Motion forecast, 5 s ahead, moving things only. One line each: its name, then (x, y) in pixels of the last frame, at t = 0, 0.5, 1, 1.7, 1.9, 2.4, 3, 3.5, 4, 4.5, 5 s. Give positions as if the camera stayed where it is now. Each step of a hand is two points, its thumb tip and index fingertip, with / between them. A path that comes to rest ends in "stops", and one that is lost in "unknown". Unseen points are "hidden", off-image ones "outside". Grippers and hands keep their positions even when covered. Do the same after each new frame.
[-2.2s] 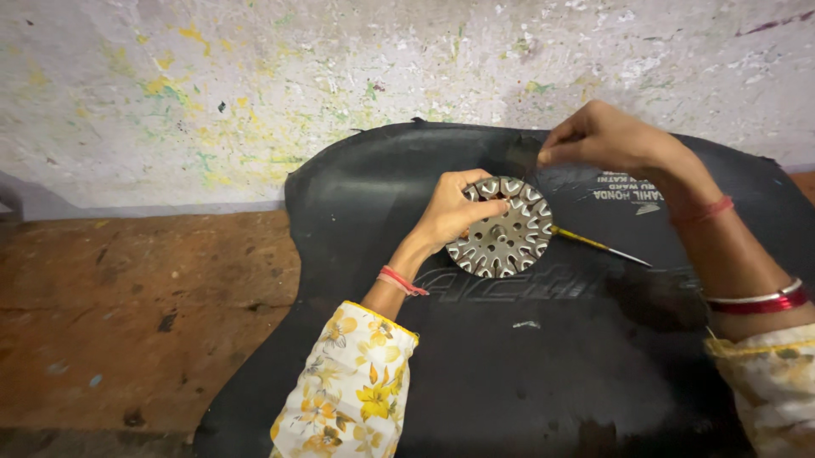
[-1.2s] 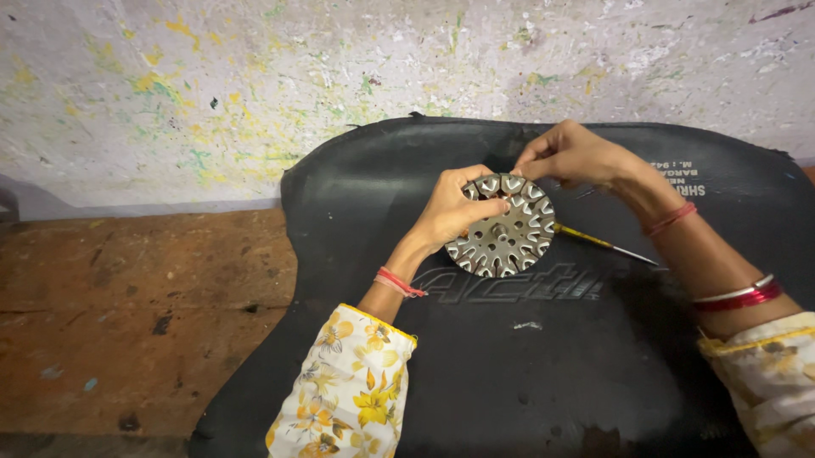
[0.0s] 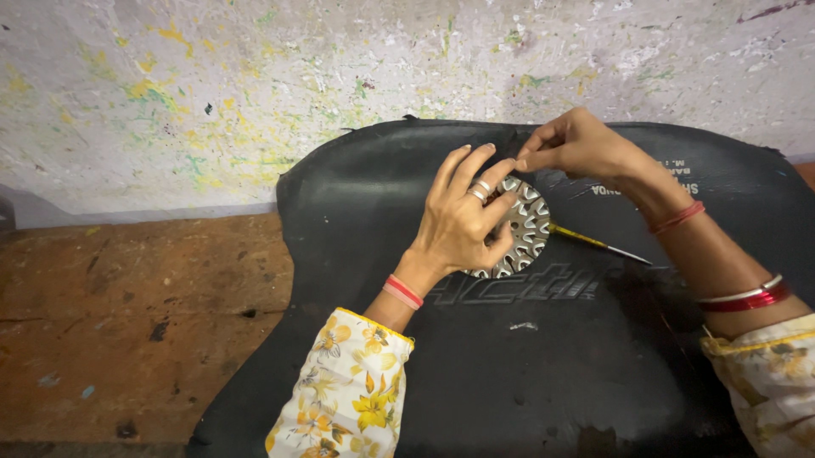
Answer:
thin copper wire: (513, 172) (512, 168) (500, 178) (494, 171) (495, 176) (493, 178) (498, 184) (508, 214) (528, 214) (613, 290) hidden
left hand: (506, 222)/(511, 195) (502, 225)/(509, 198) (484, 184)/(493, 154) (474, 153)/(485, 152) (477, 156)/(485, 155) (477, 167)/(479, 159) (481, 169)/(494, 190) (489, 172)/(494, 192) (500, 204)/(488, 201) (506, 204)/(497, 199) (503, 202)/(496, 197)
right hand: (521, 165)/(522, 165) (519, 155)/(520, 159) (511, 184)/(501, 184) (501, 162)/(505, 166) (508, 172)/(504, 165) (505, 176)/(499, 166) (509, 185)/(505, 174) (516, 218)/(504, 208) (543, 220)/(533, 211) (666, 311)/(663, 325) (735, 407)/(722, 417)

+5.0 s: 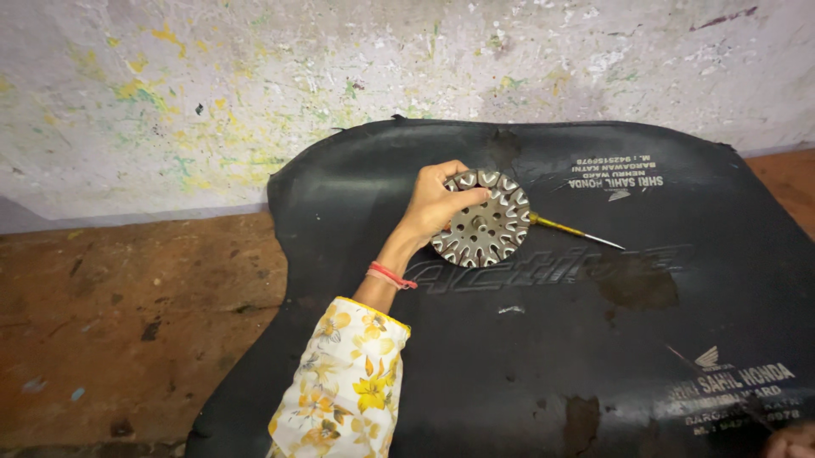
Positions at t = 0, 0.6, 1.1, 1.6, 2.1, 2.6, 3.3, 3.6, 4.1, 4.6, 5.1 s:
thin copper wire: hidden hidden hidden hidden (507, 192) (502, 166) (483, 170) (478, 169) (475, 161) (471, 167) (481, 201)
left hand: (484, 195)/(477, 191) (484, 195)/(476, 191) (478, 192)/(470, 189) (478, 196)/(469, 190) (481, 194)/(474, 190) (483, 194)/(474, 189) (486, 192)/(478, 177) (477, 186)/(484, 182) (456, 160)/(463, 189) (454, 158)/(467, 181) (473, 181)/(475, 176)
right hand: (700, 379)/(690, 389) (675, 70)/(666, 75) (635, 95)/(635, 98) (548, 168)/(539, 149) (510, 193)/(507, 188) (511, 159)/(511, 152) (492, 168)/(488, 163) (484, 181)/(479, 175) (483, 152)/(484, 150) (479, 166)/(479, 160) (489, 206)/(482, 199)

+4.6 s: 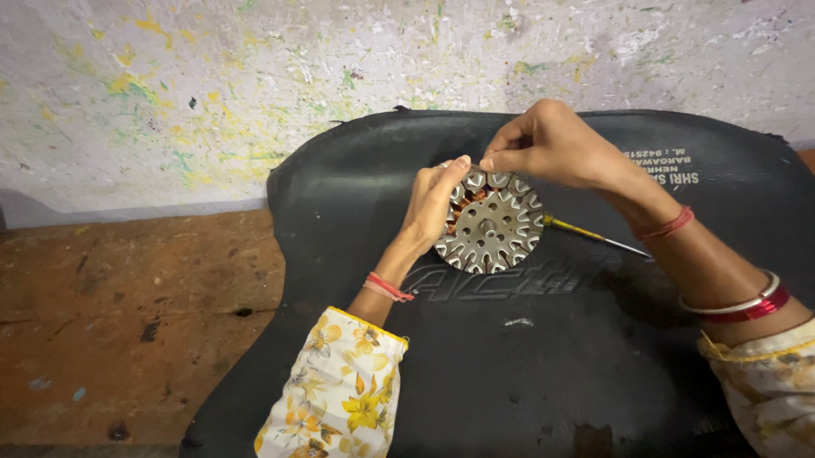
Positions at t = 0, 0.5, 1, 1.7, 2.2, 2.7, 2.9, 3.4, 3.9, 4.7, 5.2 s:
thin copper wire: (480, 169) (489, 207) (524, 172) (502, 167) (489, 163) (491, 165) (485, 167) (489, 163) (491, 166) (508, 209) (529, 183)
left hand: (462, 159)/(476, 183) (481, 183)/(485, 178) (493, 197)/(492, 187) (494, 199)/(497, 175) (475, 175)/(491, 186) (466, 171)/(482, 184) (470, 163)/(473, 184) (459, 161)/(478, 166) (462, 159)/(466, 158) (473, 165)/(477, 168) (498, 200)/(495, 186)
right hand: (489, 167)/(489, 161) (498, 213)/(490, 204) (539, 165)/(538, 157) (506, 174)/(505, 168) (498, 158)/(506, 156) (499, 189)/(499, 182) (495, 170)/(490, 164) (499, 169)/(490, 160) (499, 162)/(500, 151) (518, 220)/(502, 208) (539, 179)/(535, 171)

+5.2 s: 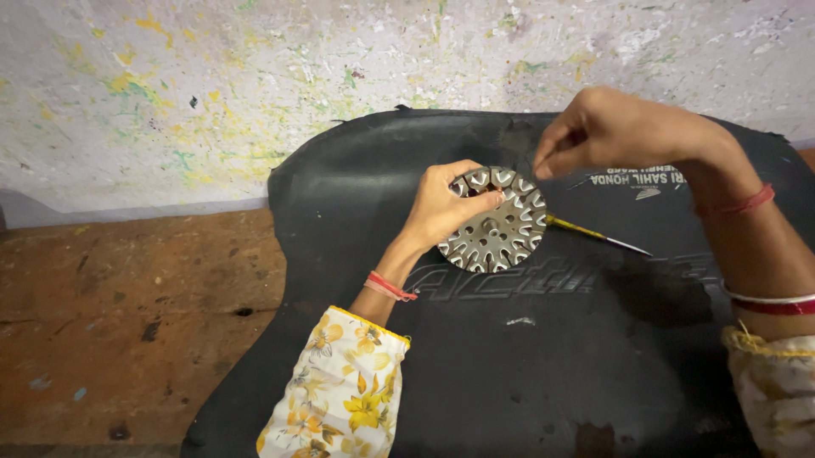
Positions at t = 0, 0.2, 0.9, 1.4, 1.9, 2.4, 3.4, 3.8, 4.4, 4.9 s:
thin copper wire: (531, 181) (526, 164) (530, 165) (538, 170) (518, 159) (505, 164) (496, 160) (496, 180) (514, 195) (519, 170)
left hand: (500, 197)/(497, 184) (500, 198)/(496, 185) (500, 197)/(497, 184) (502, 194)/(494, 188) (506, 197)/(496, 188) (504, 197)/(495, 188) (469, 164)/(470, 180) (469, 166)/(470, 181) (500, 196)/(496, 183) (502, 195)/(497, 183)
right hand: (541, 176)/(537, 168) (539, 156)/(539, 144) (543, 158)/(539, 153) (553, 167)/(542, 161) (527, 150)/(524, 144) (516, 161)/(512, 154) (506, 153)/(508, 147) (509, 179)/(501, 170) (530, 198)/(513, 189) (527, 166)/(526, 159)

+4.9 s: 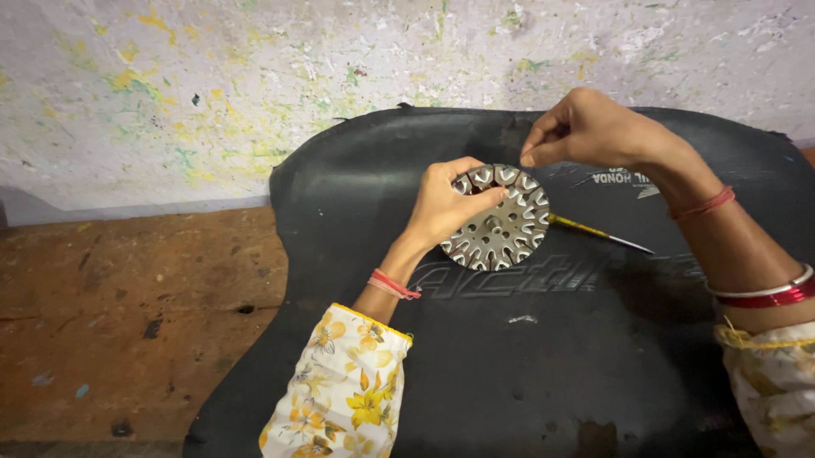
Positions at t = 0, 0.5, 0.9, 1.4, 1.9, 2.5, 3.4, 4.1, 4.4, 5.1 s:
thin copper wire: (521, 169) (514, 162) (501, 165) (494, 161) (499, 162) (495, 163) (512, 205) (540, 210) (528, 159) (503, 163)
left hand: (504, 194)/(499, 183) (503, 193)/(498, 183) (498, 193)/(492, 176) (469, 165)/(486, 161) (462, 159)/(483, 171) (455, 150)/(481, 167) (473, 158)/(483, 161) (501, 194)/(499, 176) (502, 195)/(496, 177) (494, 197)/(498, 148)
right hand: (529, 165)/(528, 158) (522, 155)/(521, 150) (513, 177)/(503, 173) (508, 156)/(510, 155) (504, 177)/(501, 173) (503, 156)/(505, 147) (525, 211)/(508, 200) (561, 215)/(541, 215) (541, 153)/(538, 146) (511, 175)/(505, 169)

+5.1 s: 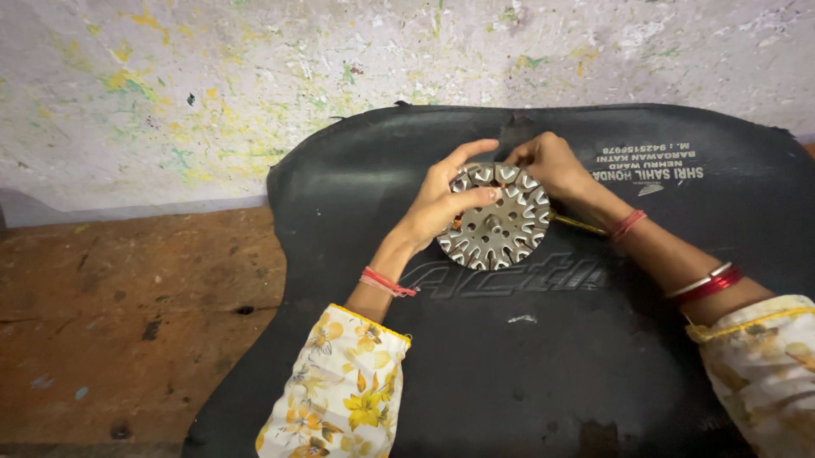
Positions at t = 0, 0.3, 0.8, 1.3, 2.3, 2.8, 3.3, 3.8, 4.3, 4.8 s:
thin copper wire: (503, 164) (503, 156) (490, 169) (504, 212) (528, 156) (518, 154) (517, 157) (532, 159) (518, 157) (505, 161)
left hand: (494, 198)/(498, 149) (488, 171)/(495, 165) (470, 153)/(486, 166) (481, 157)/(465, 149) (502, 197)/(499, 181) (502, 197)/(500, 182) (501, 196)/(498, 181) (502, 197)/(499, 183) (503, 196)/(501, 182) (485, 171)/(504, 160)
right hand: (512, 176)/(506, 170) (514, 149)/(515, 145) (497, 167)/(499, 161) (514, 222)/(505, 215) (539, 148)/(542, 139) (526, 147)/(527, 142) (525, 153)/(527, 150) (541, 153)/(541, 148) (526, 151)/(528, 146) (507, 175)/(502, 167)

